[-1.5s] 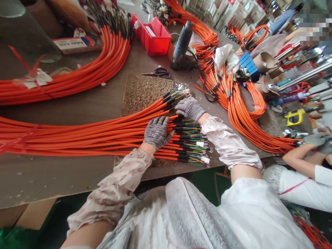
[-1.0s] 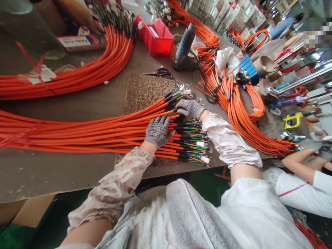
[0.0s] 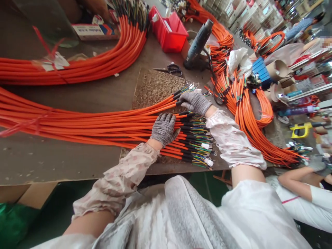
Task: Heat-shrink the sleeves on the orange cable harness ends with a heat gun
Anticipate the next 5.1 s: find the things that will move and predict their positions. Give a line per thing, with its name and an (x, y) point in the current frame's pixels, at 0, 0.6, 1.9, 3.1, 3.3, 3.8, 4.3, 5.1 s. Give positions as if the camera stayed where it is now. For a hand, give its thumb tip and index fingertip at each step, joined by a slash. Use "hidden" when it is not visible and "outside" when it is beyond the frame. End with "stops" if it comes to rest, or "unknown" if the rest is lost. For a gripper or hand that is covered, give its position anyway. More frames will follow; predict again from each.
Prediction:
left hand: (178, 128)/(174, 116) (178, 127)/(174, 115) (176, 125)/(172, 115) (175, 121)/(172, 107) stops
right hand: (180, 104)/(177, 102) (182, 109)/(182, 107) (186, 104)/(183, 107) (184, 103)/(181, 101) (183, 105)/(181, 104) (179, 97)/(176, 95) (180, 105)/(178, 106) (177, 98)/(175, 98)

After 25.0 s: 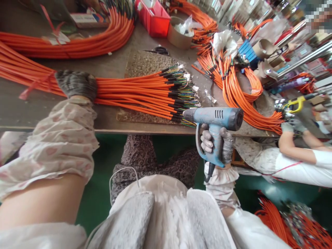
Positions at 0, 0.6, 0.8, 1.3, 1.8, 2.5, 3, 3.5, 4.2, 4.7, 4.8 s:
blue heat gun: (214, 124) (209, 128) (209, 128) (206, 130) (201, 126) (196, 122) (208, 126) (209, 124) (213, 125) stops
left hand: (94, 76)/(92, 83) (92, 74)/(79, 67) unknown
right hand: (220, 129)/(209, 122) (214, 134)/(203, 130) (213, 136)/(203, 131) (210, 138)/(203, 131) (206, 134)/(201, 125) (203, 129)/(198, 122) (212, 136)/(208, 122) (215, 133)/(209, 121) (220, 130)/(211, 124) stops

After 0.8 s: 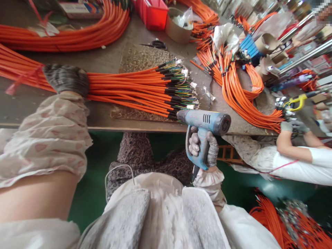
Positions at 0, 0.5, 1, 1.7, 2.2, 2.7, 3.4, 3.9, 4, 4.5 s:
blue heat gun: (204, 127) (202, 129) (197, 124) (192, 120) (205, 124) (205, 122) (210, 123) (211, 123) (211, 123) (206, 120)
right hand: (209, 135)/(199, 129) (205, 137)/(199, 129) (202, 133)/(197, 123) (199, 128)/(194, 120) (209, 135)/(204, 121) (211, 132)/(205, 119) (216, 128)/(207, 123) (214, 128)/(207, 122) (215, 129)/(207, 122) (212, 125)/(200, 121)

